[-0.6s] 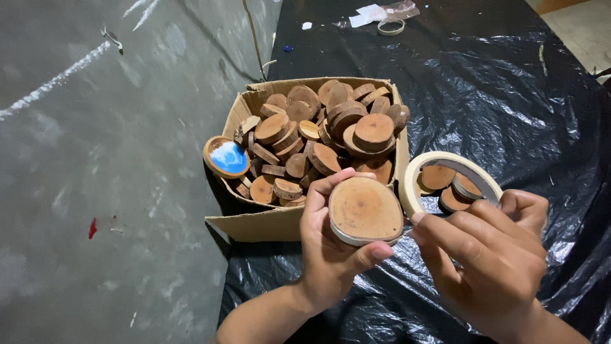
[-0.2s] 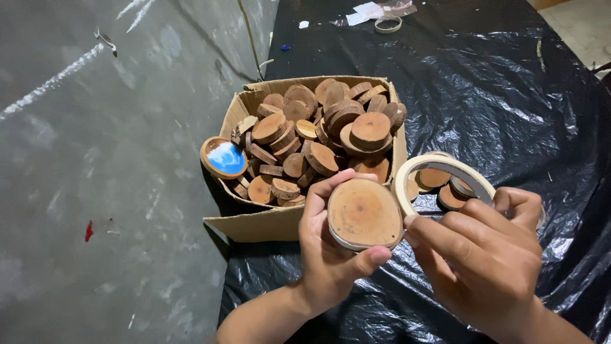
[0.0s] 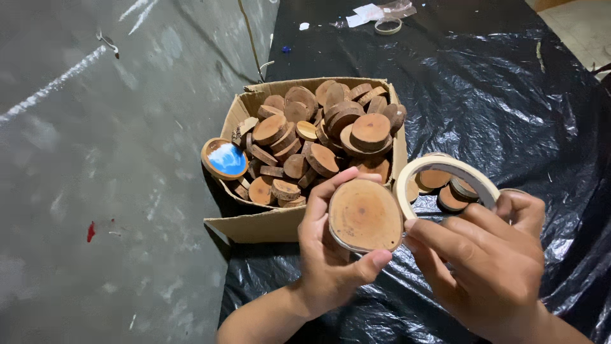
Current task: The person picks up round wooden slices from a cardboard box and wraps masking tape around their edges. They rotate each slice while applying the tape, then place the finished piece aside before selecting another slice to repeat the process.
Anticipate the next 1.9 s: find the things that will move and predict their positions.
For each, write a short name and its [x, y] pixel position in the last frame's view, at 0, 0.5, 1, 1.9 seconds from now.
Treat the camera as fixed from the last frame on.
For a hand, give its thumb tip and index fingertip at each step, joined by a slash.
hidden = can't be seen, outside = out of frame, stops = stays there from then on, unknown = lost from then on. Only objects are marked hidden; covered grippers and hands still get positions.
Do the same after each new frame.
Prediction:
round wooden slice: [365, 216] [348, 206] [365, 224] [369, 226]
masking tape roll: [449, 196] [428, 219] [444, 187] [446, 188]
left hand: [385, 256]/[354, 174] [378, 243]/[347, 168] [389, 277]/[361, 175] [390, 283]/[357, 183]
right hand: [410, 231]/[413, 227] [398, 253]/[416, 216] [419, 230]/[423, 228] [418, 234]/[435, 235]

